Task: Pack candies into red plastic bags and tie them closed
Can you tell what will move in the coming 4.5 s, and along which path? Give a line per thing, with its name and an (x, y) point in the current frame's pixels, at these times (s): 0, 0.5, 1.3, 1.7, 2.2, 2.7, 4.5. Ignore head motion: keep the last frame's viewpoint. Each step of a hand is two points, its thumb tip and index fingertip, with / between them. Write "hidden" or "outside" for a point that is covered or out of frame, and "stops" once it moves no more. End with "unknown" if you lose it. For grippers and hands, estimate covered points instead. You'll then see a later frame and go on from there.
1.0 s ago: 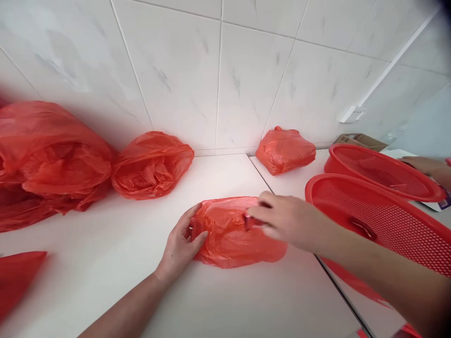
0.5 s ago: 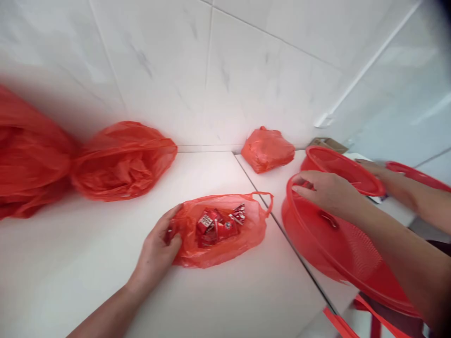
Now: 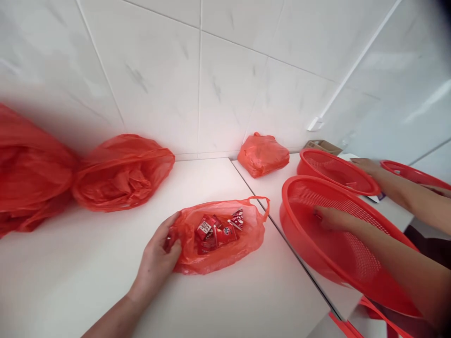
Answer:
red plastic bag: (218, 237) (208, 242) (199, 226) (184, 249) (226, 237) (231, 234) outside
dark red wrapped candy: (318, 216) (232, 221) hidden hidden hidden hidden hidden
left hand: (182, 238)/(178, 214) (177, 242)/(178, 214) (152, 201)/(152, 196) (145, 152)/(145, 167) (215, 200)/(228, 182) (202, 184)/(199, 195) outside/(8, 286)
right hand: (319, 210)/(319, 212) (240, 221)/(234, 212) (279, 143)/(280, 147) (267, 150)/(243, 153) (221, 164)/(213, 185) (224, 191)/(206, 190) (225, 192)/(225, 193)

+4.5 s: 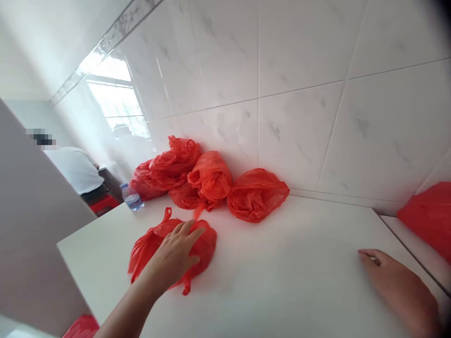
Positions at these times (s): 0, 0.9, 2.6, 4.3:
red plastic bag: (194, 246) (184, 244) stops
red plastic bag: (257, 195) (261, 189) (306, 215) outside
red plastic bag: hidden hidden (235, 181) (253, 197)
left hand: (195, 253)/(210, 230) (260, 204)/(255, 192) (228, 187)/(228, 184) unknown
right hand: (363, 256)/(362, 258) (365, 253)/(360, 255) (342, 240)/(347, 240) outside/(356, 318)

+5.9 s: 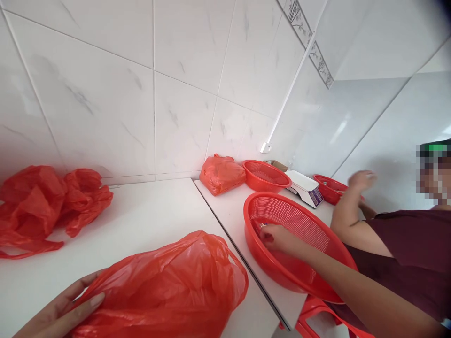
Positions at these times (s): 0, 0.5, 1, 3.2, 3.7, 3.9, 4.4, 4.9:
red plastic bag: hidden hidden hidden (160, 277) (162, 279) (162, 278) (156, 278) (155, 228)
handful of assorted wrapped candies: hidden (259, 231) (267, 213) (172, 261) (172, 261) (172, 261) (172, 261) hidden
dark wrapped candy: (311, 256) (311, 256) (311, 256) (177, 231) (124, 262) (124, 262) (124, 262) hidden

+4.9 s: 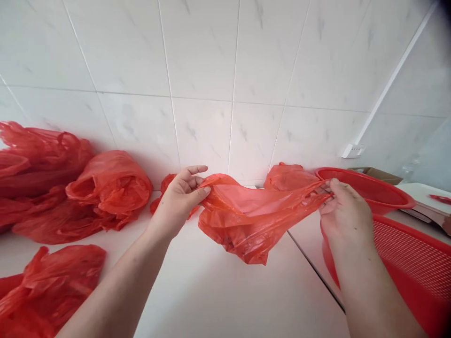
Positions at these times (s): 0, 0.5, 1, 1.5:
red plastic bag: (250, 221) (264, 231) (263, 238) (255, 237)
left hand: (212, 184)/(208, 169) (222, 183)/(220, 173) (255, 205)/(255, 188) (239, 202)/(240, 209)
right hand: (329, 180)/(331, 184) (292, 172)/(289, 174) (249, 202)/(251, 217) (266, 196)/(252, 213)

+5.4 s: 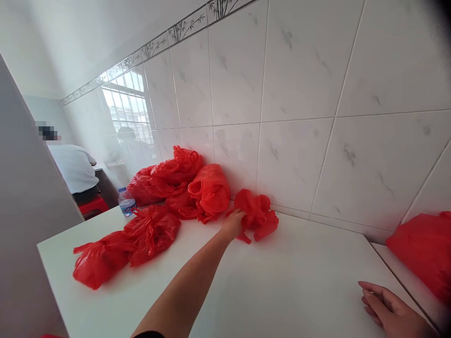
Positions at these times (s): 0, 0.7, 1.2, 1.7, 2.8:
red plastic bag: (247, 212) (294, 262) (306, 266) (316, 295) (305, 287)
left hand: (250, 217)/(248, 209) (299, 297)/(293, 270) (267, 252)/(265, 257) (263, 255)/(265, 256) (316, 312)/(316, 316)
right hand: (364, 292)/(360, 287) (302, 286)/(292, 271) (363, 294)/(365, 290) (398, 307)/(398, 308) (325, 335)/(315, 306)

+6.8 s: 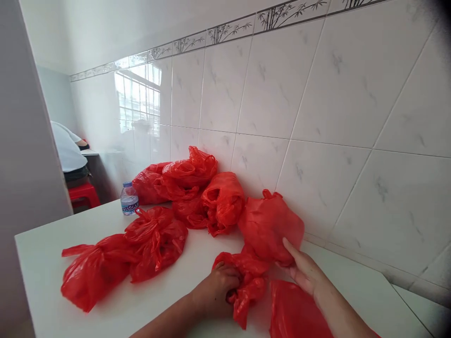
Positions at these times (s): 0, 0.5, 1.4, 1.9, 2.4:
red plastic bag: (296, 312) (296, 312) outside outside outside
crumpled red plastic bag: (243, 280) (245, 275) (328, 243) (334, 272) (334, 272)
full knotted red plastic bag: (271, 228) (261, 224) (274, 229) stops
left hand: (245, 304)/(236, 303) (241, 289)/(249, 288) (323, 261)/(337, 252) (309, 311)/(304, 286) unknown
right hand: (281, 239)/(278, 242) (272, 258)/(274, 260) outside outside outside

